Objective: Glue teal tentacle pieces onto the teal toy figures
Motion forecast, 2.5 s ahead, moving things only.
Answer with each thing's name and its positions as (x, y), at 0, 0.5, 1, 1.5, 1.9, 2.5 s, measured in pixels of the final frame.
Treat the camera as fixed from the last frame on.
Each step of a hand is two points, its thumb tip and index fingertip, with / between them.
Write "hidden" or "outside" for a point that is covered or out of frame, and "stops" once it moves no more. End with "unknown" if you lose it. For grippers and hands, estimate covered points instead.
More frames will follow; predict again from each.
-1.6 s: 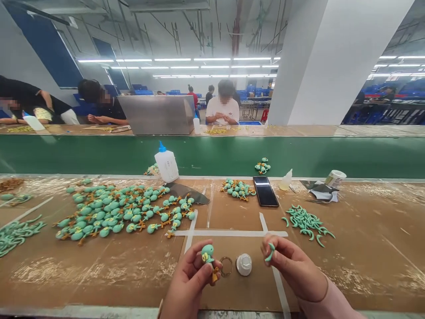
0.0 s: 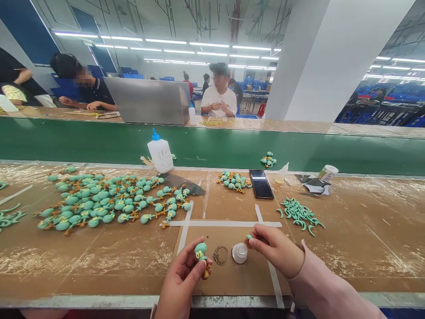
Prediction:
teal toy figure with orange legs: (201, 254) (201, 255) (201, 255) (217, 259) (225, 262) (230, 264)
curved teal tentacle piece: (249, 238) (247, 249) (247, 249) (239, 256) (240, 255) (240, 264)
left hand: (205, 258)/(201, 240) (206, 259)/(203, 240) (208, 259)/(202, 242) (227, 267)/(217, 249) (237, 271)/(224, 251) (242, 272)/(232, 250)
right hand: (249, 242)/(255, 248) (250, 254)/(254, 256) (251, 252)/(256, 255) (239, 257)/(239, 267) (241, 260)/(240, 269) (246, 271)/(245, 284)

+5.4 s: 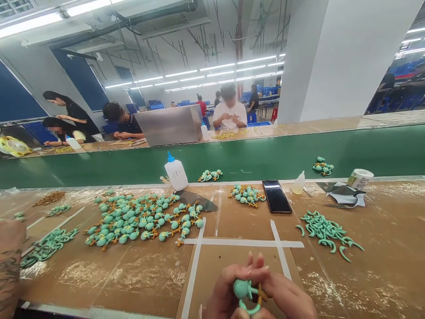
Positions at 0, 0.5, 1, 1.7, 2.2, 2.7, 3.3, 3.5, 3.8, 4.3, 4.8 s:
teal toy figure with orange legs: hidden (248, 286) (208, 269) stops
curved teal tentacle piece: hidden (252, 308) (205, 279) (205, 279) (205, 279) (205, 279) (205, 279) hidden hidden hidden hidden
teal toy figure with orange legs: hidden hidden hidden (182, 229) (186, 243) (190, 258) (196, 257) (201, 263) stops
curved teal tentacle piece: hidden hidden hidden hidden (322, 242) (301, 248) (267, 257) (257, 255) (255, 256) (254, 258) (260, 265)

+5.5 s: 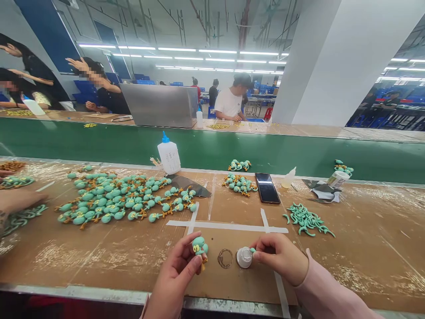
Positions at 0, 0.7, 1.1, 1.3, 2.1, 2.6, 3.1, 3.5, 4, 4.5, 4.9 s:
teal toy figure with orange legs: (199, 247) (225, 253) (227, 252) (231, 254) (228, 264) (232, 266) (232, 267) (232, 267) (233, 273) (237, 280) (215, 233)
curved teal tentacle piece: (253, 251) (239, 251) (239, 251) (240, 253) (234, 285) (238, 286) (238, 288) (238, 289) (242, 296) (245, 301) (221, 241)
left hand: (201, 253)/(199, 235) (234, 265)/(224, 242) (239, 261)/(227, 242) (242, 263)/(230, 242) (225, 285)/(226, 257) (230, 288)/(230, 261) (230, 289)/(229, 262) (231, 292)/(230, 262) (237, 298)/(233, 269) (247, 310)/(243, 281) (217, 239)/(216, 226)
right hand: (254, 255)/(263, 260) (240, 257)/(238, 265) (242, 259)/(239, 269) (245, 260)/(241, 272) (244, 294)/(250, 271) (250, 296)/(249, 275) (248, 300)/(248, 270) (247, 304)/(246, 269) (253, 305)/(248, 267) (256, 309)/(250, 266) (254, 266)/(253, 249)

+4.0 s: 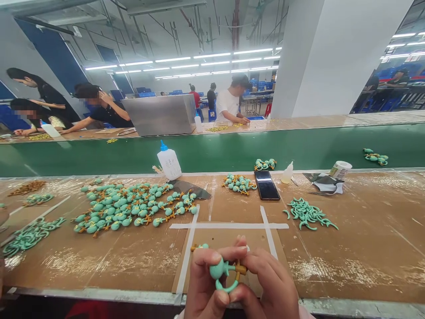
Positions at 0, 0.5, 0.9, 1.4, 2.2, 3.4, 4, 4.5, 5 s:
teal toy figure with orange legs: (220, 269) (221, 274) (206, 232) (202, 234) stops
curved teal tentacle piece: (228, 289) (229, 293) (212, 240) (199, 241) stops
teal toy figure with orange legs: hidden hidden hidden hidden hidden (187, 235) (193, 240) (194, 247) (191, 253)
curved teal tentacle piece: hidden hidden hidden hidden hidden (303, 235) (279, 240) (269, 238) (248, 238)
left hand: (218, 291)/(219, 265) (225, 300)/(223, 274) (207, 239)/(208, 226) (200, 229)/(206, 217) (156, 227)/(156, 218) (189, 234)/(187, 219) (194, 241)/(194, 228) (193, 255)/(192, 235) (192, 259)/(188, 243)
right hand: (236, 296)/(235, 263) (237, 300)/(236, 261) (242, 262)/(242, 245) (288, 234)/(284, 230) (317, 226)/(318, 228) (305, 239)/(301, 234) (280, 244)/(279, 247) (268, 244)/(267, 245) (246, 241)/(249, 248)

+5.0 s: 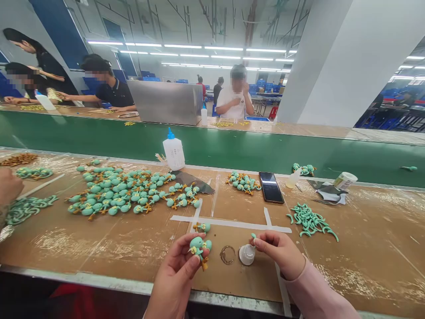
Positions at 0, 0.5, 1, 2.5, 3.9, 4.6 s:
teal toy figure with orange legs: (197, 247) (199, 251) (201, 252) (225, 255) (230, 252) (231, 258)
curved teal tentacle piece: (254, 237) (250, 239) (256, 244) (247, 253) (234, 261) (238, 278)
left hand: (200, 254)/(194, 237) (200, 257)/(196, 241) (202, 258)/(199, 240) (235, 264)/(225, 245) (242, 266)/(236, 248) (237, 281)/(235, 256)
right hand: (252, 241)/(252, 247) (249, 243)/(252, 250) (256, 246)/(260, 254) (254, 258)/(246, 262) (250, 273)/(241, 269) (250, 281)/(256, 261)

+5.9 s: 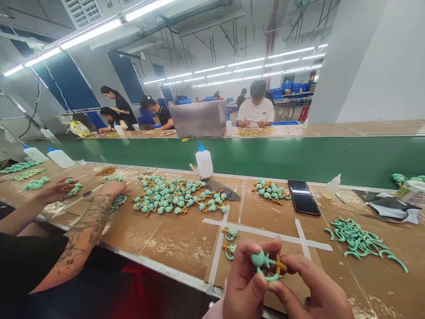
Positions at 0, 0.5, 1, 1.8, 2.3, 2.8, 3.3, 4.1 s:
teal toy figure with orange legs: (262, 260) (260, 254) (263, 256) (224, 252) (224, 248) (224, 248) (224, 248) hidden
curved teal tentacle piece: (268, 277) (268, 272) (270, 272) (221, 259) (221, 256) (221, 256) (221, 256) hidden
teal toy figure with orange legs: hidden hidden hidden hidden hidden hidden (210, 206) (228, 231)
curved teal tentacle piece: hidden hidden hidden hidden (350, 253) (347, 247) (341, 245) (342, 251)
left hand: (260, 279)/(258, 254) (257, 272)/(257, 251) (259, 271)/(261, 251) (224, 269)/(222, 239) (201, 210)/(199, 205) (211, 207)/(211, 207) (218, 212)/(215, 205) (227, 237)/(232, 223)
right hand: (272, 280)/(279, 263) (269, 275)/(277, 263) (271, 273)/(278, 263) (350, 267)/(344, 258) (361, 259)/(369, 252) (359, 249)/(358, 252) (348, 247)/(345, 247) (331, 252)/(329, 253)

